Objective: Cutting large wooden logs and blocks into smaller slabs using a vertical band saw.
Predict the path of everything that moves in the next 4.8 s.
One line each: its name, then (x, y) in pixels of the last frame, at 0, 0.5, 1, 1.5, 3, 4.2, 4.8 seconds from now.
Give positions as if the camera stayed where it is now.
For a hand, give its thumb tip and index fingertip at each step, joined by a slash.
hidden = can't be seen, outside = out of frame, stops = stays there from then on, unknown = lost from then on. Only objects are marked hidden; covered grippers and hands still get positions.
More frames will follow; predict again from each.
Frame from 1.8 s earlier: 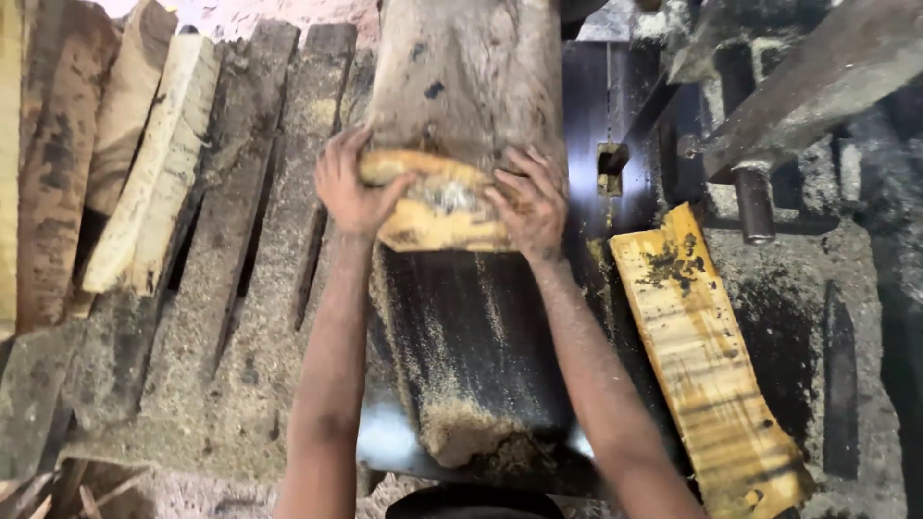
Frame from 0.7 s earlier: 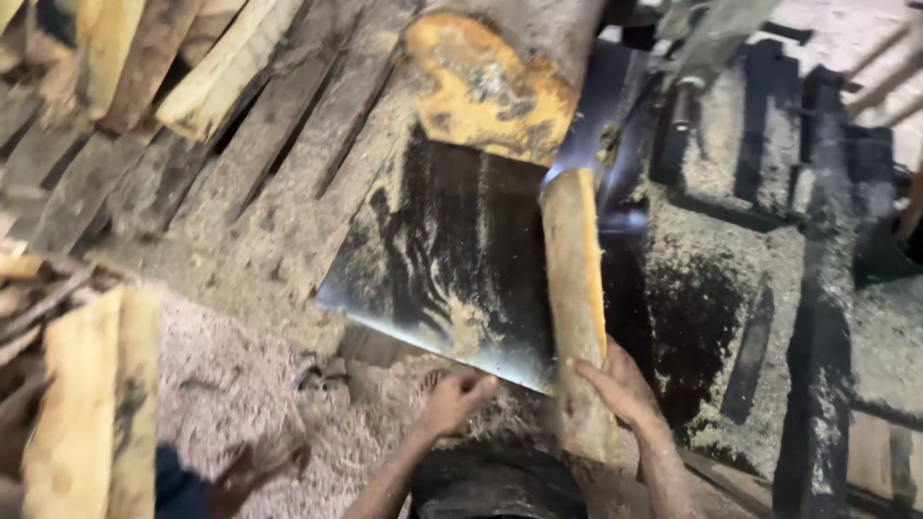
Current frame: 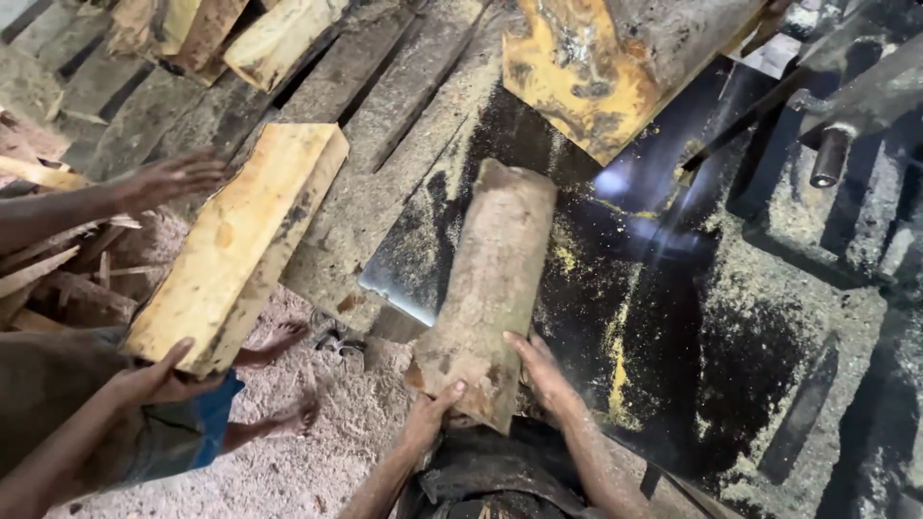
thin bark-backed slab: (490, 296) (455, 255) (469, 259) (466, 252) (467, 253) (462, 58) (438, 50)
left hand: (461, 387)/(453, 375) (447, 370)/(432, 356) (460, 380)/(443, 385) (459, 378)/(447, 375) (464, 382)/(442, 376) (445, 148)/(422, 143) (424, 134)/(396, 126)
right hand: (506, 335)/(512, 329) (597, 361)/(604, 354) (591, 350)/(595, 346) (590, 348)/(594, 344) (580, 353)/(582, 349) (590, 350)/(596, 346) (582, 342)/(589, 341)

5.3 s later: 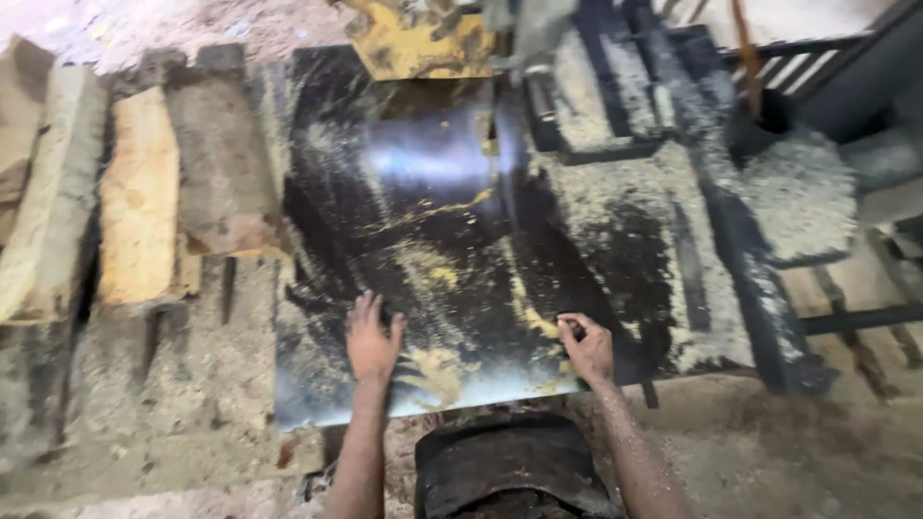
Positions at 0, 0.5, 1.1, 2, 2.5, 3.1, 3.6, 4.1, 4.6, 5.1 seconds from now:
large log with yellow cut end: (425, 36) (425, 36) (425, 36) (425, 36) (425, 36) (425, 36) (425, 36) (425, 36) (506, 63) (513, 107)
left hand: (403, 315)/(381, 297) (597, 412)/(594, 379) (412, 331)/(394, 317) (414, 311)/(397, 303) (420, 303)/(401, 295) (411, 290)/(393, 283) (415, 286)/(398, 278) (384, 140)/(376, 138) (418, 82)/(402, 98) (443, 155)/(417, 144)
right hand: (558, 324)/(559, 319) (598, 322)/(598, 317) (586, 303)/(585, 299) (572, 278)/(573, 276) (579, 269)/(580, 270) (581, 274)/(583, 275) (582, 276)/(584, 278) (605, 144)/(594, 145) (564, 88)/(568, 89) (562, 154)/(582, 140)

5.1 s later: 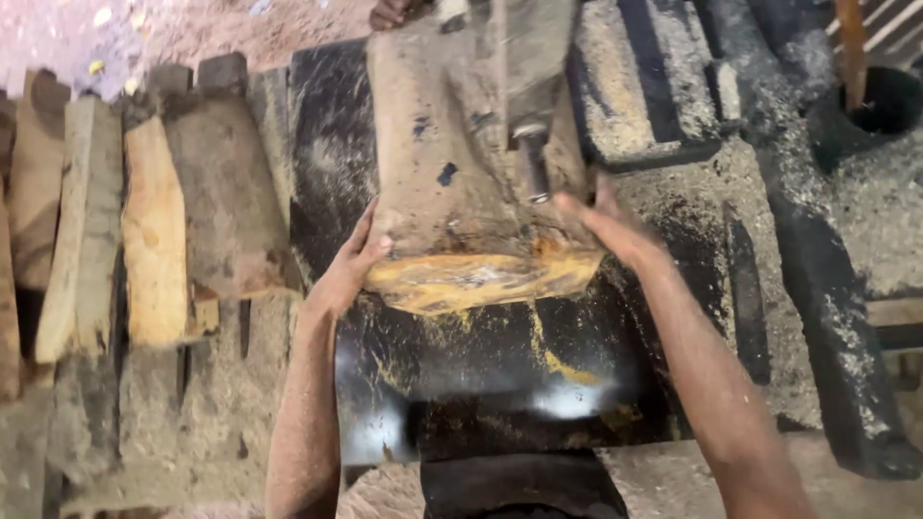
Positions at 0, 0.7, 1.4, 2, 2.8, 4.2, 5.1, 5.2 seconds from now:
large log with yellow cut end: (476, 173) (464, 241) (477, 462) (352, 323) (279, 309) stops
thick yellow slab with bark edge: hidden (563, 202) (584, 368) (584, 368) (563, 335) outside (51, 248) (51, 248)
left hand: (392, 237)/(374, 198) (400, 320)/(380, 264) outside (425, 393)/(371, 366) outside/(587, 409) outside (297, 460)/(289, 442) (368, 449)/(360, 427)
right hand: (556, 205)/(593, 161) (545, 251)/(603, 193) outside/(601, 431) (454, 400)/(433, 324) (641, 410)/(635, 341) outside/(400, 499) (546, 475)/(559, 441) (569, 463)/(582, 433)

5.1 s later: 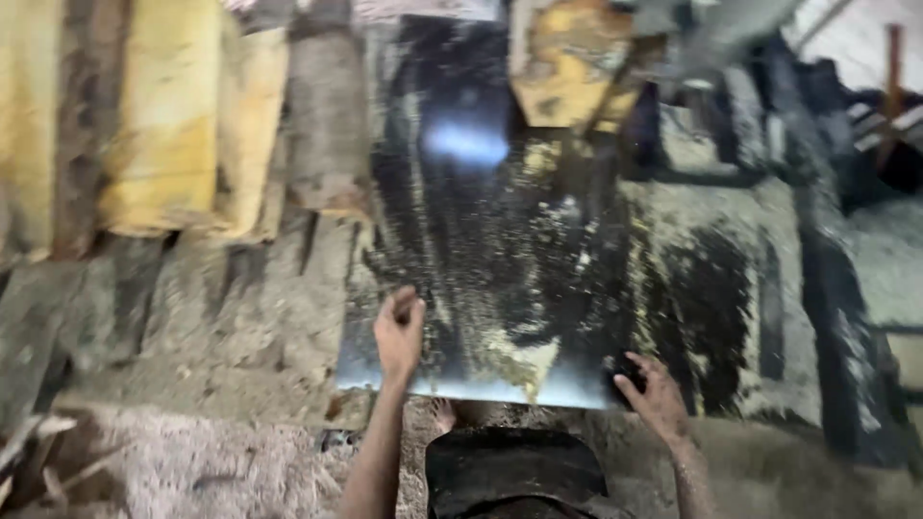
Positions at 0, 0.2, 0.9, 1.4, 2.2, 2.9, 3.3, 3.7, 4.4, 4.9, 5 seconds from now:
large log with yellow cut end: (574, 65) (574, 65) (574, 65) (574, 65) (728, 15) (715, 37) (728, 55) (723, 81) (727, 207) (669, 293) (665, 289)
tapered yellow wedge slab: hidden hidden hidden hidden hidden hidden (635, 145) (625, 162) (631, 236) (645, 312) (651, 316)
left hand: (417, 301)/(407, 289) (471, 314)/(463, 299) (513, 306)/(498, 285) (519, 287)/(501, 270) (560, 35)/(547, 53) (548, 87)/(535, 98) (554, 125)/(541, 126) (558, 158)/(543, 161) (537, 291)/(524, 274) (663, 476)/(594, 418) (665, 488)/(620, 430)
right hand: (619, 377)/(631, 354) (639, 373)/(651, 354) (652, 323)/(654, 323) (654, 295)/(655, 296) (685, 59)/(688, 82) (681, 116)/(676, 127) (717, 86)/(676, 105) (696, 128)/(675, 139) (716, 267)/(682, 280) (741, 366)/(716, 384) (739, 371)/(717, 390)

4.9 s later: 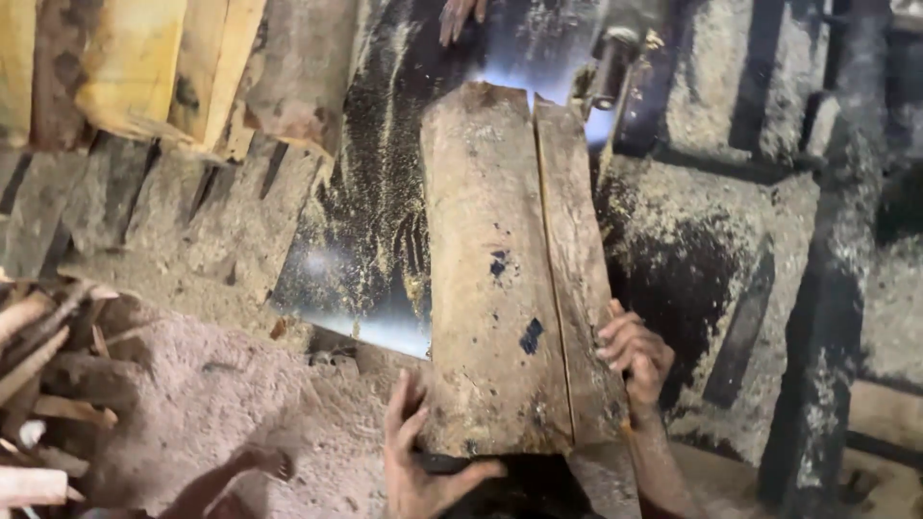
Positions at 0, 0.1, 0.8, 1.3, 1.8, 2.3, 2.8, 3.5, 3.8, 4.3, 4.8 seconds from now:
large log with yellow cut end: (490, 271) (496, 270) (491, 49) outside stops
thin bark-backed slab: (303, 72) (303, 72) (303, 72) (303, 72) (303, 72) (303, 72) (303, 72) (303, 72) (303, 72) (303, 72) (310, 183)
tapered yellow wedge slab: (581, 274) (586, 278) (573, 250) (493, 228) (403, 328) (323, 393) (50, 94) stops
left hand: (493, 457)/(424, 391) (496, 467)/(445, 407) (446, 86)/(406, 40) (532, 416)/(490, 340) (296, 419)/(316, 398) outside/(182, 507) outside (182, 294)/(174, 283) (245, 314)/(237, 295) (229, 295)/(204, 268) (246, 257)/(204, 254)
right hand: (642, 351)/(618, 365) (640, 356)/(620, 371) (648, 304)/(625, 329) (464, 286)/(478, 311) (445, 311)/(461, 289) (350, 361)/(361, 341) (59, 273)/(104, 209) (541, 344)/(543, 338) (523, 349)/(527, 339) (591, 337)/(598, 328) (600, 343)/(608, 349)

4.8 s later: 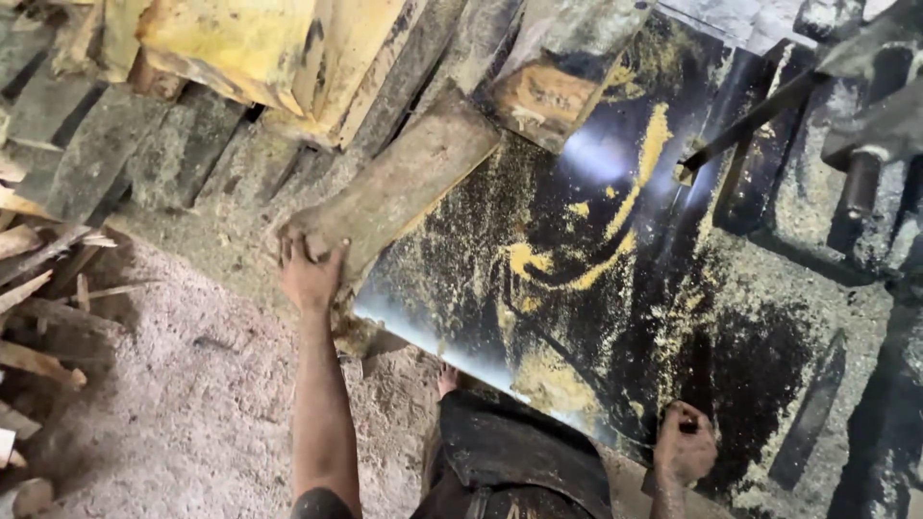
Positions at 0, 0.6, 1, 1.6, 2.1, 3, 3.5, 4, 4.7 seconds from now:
thin bark-backed slab: (392, 185) (429, 162) (447, 96) (416, 63) stops
left hand: (345, 244)/(295, 229) (420, 251)/(397, 224) (441, 166)/(423, 139) (531, 284)/(510, 246) (540, 315)/(539, 301) (536, 308)/(533, 287) (540, 298)/(537, 278) (583, 243)/(568, 227) (606, 211)/(592, 198)
right hand: (678, 404)/(681, 411) (679, 402)/(684, 415) (681, 396)/(682, 407) (660, 376)/(664, 376) (650, 371)/(653, 369) (647, 359)/(648, 356) (659, 342)/(655, 345) (686, 283)/(681, 287) (682, 258)/(677, 263)

